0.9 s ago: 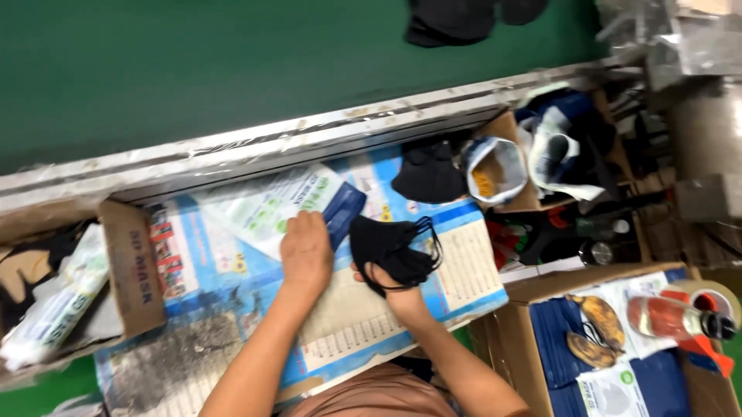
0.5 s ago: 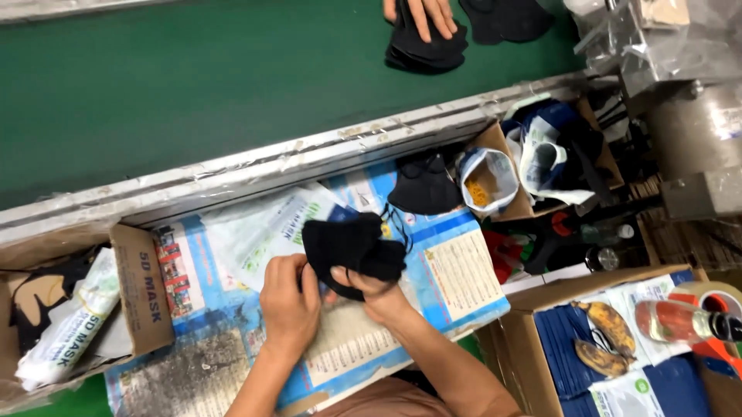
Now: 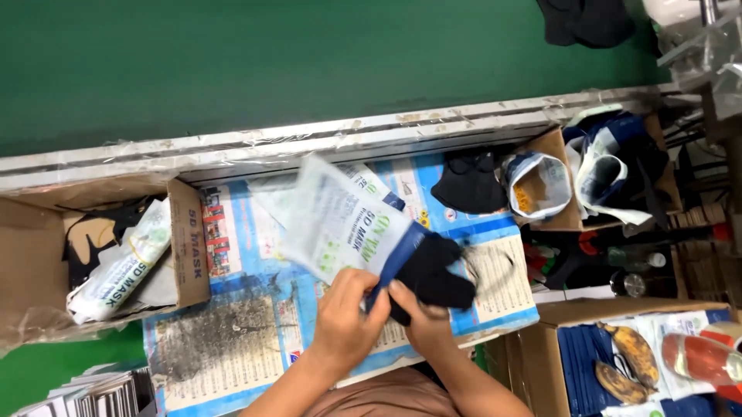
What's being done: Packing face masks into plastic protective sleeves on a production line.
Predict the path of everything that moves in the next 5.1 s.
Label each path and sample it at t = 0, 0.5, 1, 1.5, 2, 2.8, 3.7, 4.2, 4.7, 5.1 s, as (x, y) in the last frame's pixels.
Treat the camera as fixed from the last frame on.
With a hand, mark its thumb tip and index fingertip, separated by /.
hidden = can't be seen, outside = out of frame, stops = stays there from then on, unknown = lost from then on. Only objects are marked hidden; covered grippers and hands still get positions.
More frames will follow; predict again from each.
stack of black face masks: (427, 273) (413, 316) hidden hidden hidden (382, 337) hidden hidden hidden hidden
white and blue plastic mask sleeve: (350, 229) (370, 289) (421, 343) (410, 342) (401, 339) (378, 307) hidden hidden hidden hidden
stack of black face masks: (596, 21) (596, 21) (596, 21) (596, 21) (596, 21) (596, 21) (596, 21) (596, 21) outside (362, 269)
left hand: (384, 286)/(377, 278) (405, 326)/(395, 312) (423, 343)/(426, 311) (406, 328)/(400, 326) (409, 330)/(404, 323) (350, 262)/(348, 259) (332, 278)/(326, 276) unknown
right hand: (398, 298)/(392, 282) (415, 310)/(407, 294) (422, 345)/(409, 333) (417, 330)/(421, 331) (408, 337)/(419, 335) (456, 286)/(450, 281) (384, 90)/(402, 53) (411, 62)/(437, 1) (481, 36)/(481, 13) (380, 314)/(375, 245)

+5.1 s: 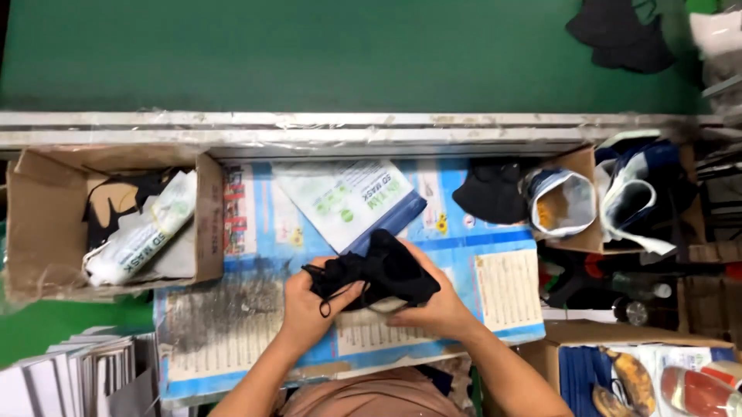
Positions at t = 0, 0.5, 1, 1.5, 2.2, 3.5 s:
stack of black face masks: (377, 276) (475, 344) (358, 326) (368, 318) (384, 314) (448, 263)
left hand: (358, 294)/(347, 270) (305, 323)/(349, 315) (356, 354)/(351, 305) (365, 349)/(363, 329) (352, 352)/(375, 322) (372, 254)/(374, 248)
right hand: (389, 321)/(390, 252) (441, 352)/(421, 308) (383, 346)/(383, 298) (385, 339)/(384, 309) (404, 347)/(400, 302) (425, 279)/(423, 264)

